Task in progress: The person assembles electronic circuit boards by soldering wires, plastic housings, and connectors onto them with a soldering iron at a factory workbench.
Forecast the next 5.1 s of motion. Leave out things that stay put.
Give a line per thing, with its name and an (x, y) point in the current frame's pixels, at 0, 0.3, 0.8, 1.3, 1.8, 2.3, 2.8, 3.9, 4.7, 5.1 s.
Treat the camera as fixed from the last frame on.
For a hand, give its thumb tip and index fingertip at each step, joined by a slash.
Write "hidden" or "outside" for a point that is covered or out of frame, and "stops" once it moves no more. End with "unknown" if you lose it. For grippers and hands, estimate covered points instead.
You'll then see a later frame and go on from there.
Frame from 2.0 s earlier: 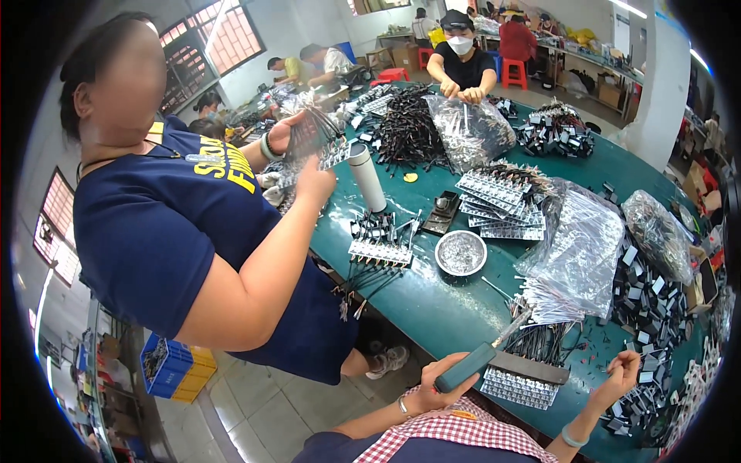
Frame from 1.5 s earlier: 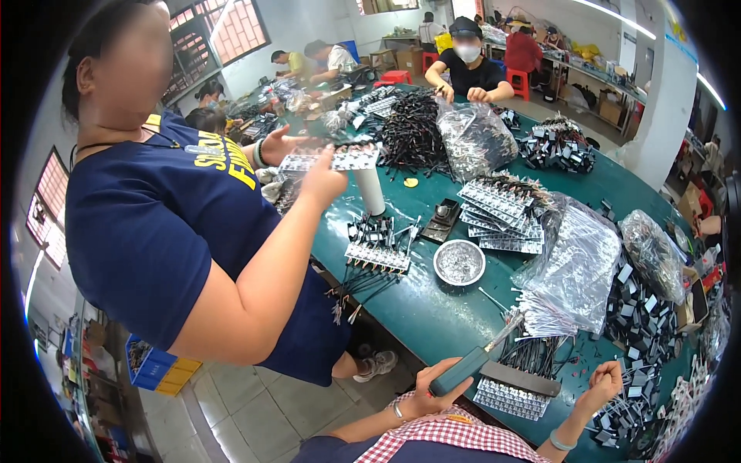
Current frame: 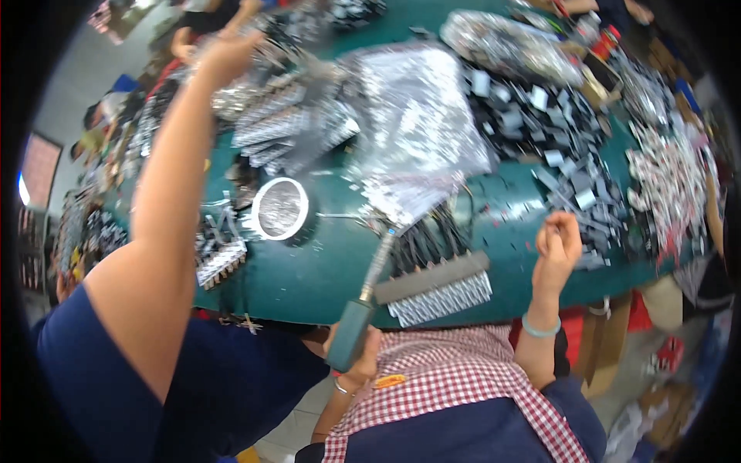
soldering iron with green handle: (359, 313) (354, 317) (360, 326) (360, 327) (361, 328) (366, 330) (380, 334) (387, 279) (376, 281) (369, 284)
left hand: (375, 331)/(367, 325) (371, 338)/(359, 313) (381, 346)/(368, 323) (377, 345)/(364, 322) (378, 348)/(367, 325) (377, 349)/(369, 328) (394, 354)/(383, 342) (397, 304)/(377, 284) (388, 307)/(368, 285) (382, 308)/(364, 289)
right hand: (551, 225)/(549, 223) (541, 265)/(539, 260) (494, 272)/(492, 254) (471, 276)/(472, 249) (479, 283)/(490, 258) (495, 279)/(495, 269) (508, 285)/(507, 277) (530, 222)/(536, 223) (529, 218)/(535, 217) (523, 219)/(528, 215)

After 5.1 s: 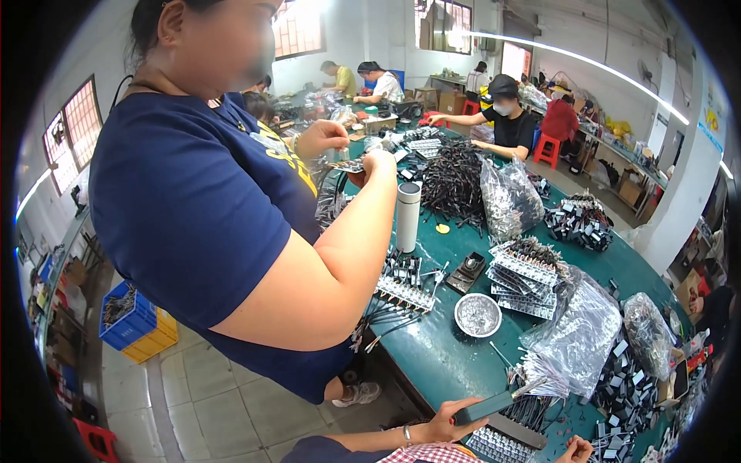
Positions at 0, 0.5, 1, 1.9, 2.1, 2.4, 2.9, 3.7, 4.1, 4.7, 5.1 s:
right hand: (573, 439)/(578, 439) (573, 441)/(577, 439) (569, 440)/(572, 438) (563, 440)/(565, 440) (563, 440)/(565, 439) (560, 439)/(562, 439) (557, 446)/(557, 448) (556, 447)/(556, 447) (558, 445)/(556, 448) (561, 438)/(563, 439) (561, 440)/(563, 442)

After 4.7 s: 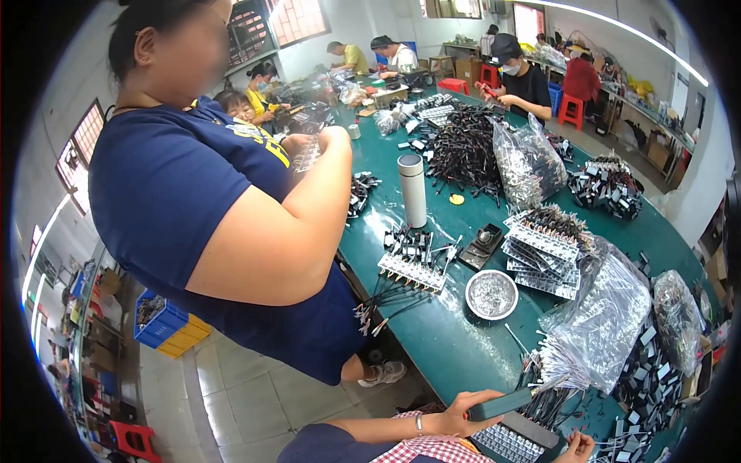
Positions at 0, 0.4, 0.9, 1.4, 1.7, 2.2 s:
soldering iron with green handle: (513, 400) (513, 400) (509, 405) (476, 403) (445, 403) (393, 392)
left hand: (499, 417)/(506, 396) (499, 418)/(506, 397) (497, 421)/(503, 400) (469, 417)/(472, 394) (440, 411)/(439, 393) (399, 402)/(391, 380)
right hand: (578, 433)/(579, 435) (577, 435)/(579, 437) (579, 437)/(581, 439) (569, 392)/(572, 396) (436, 314)/(443, 295) (358, 287)/(364, 272)

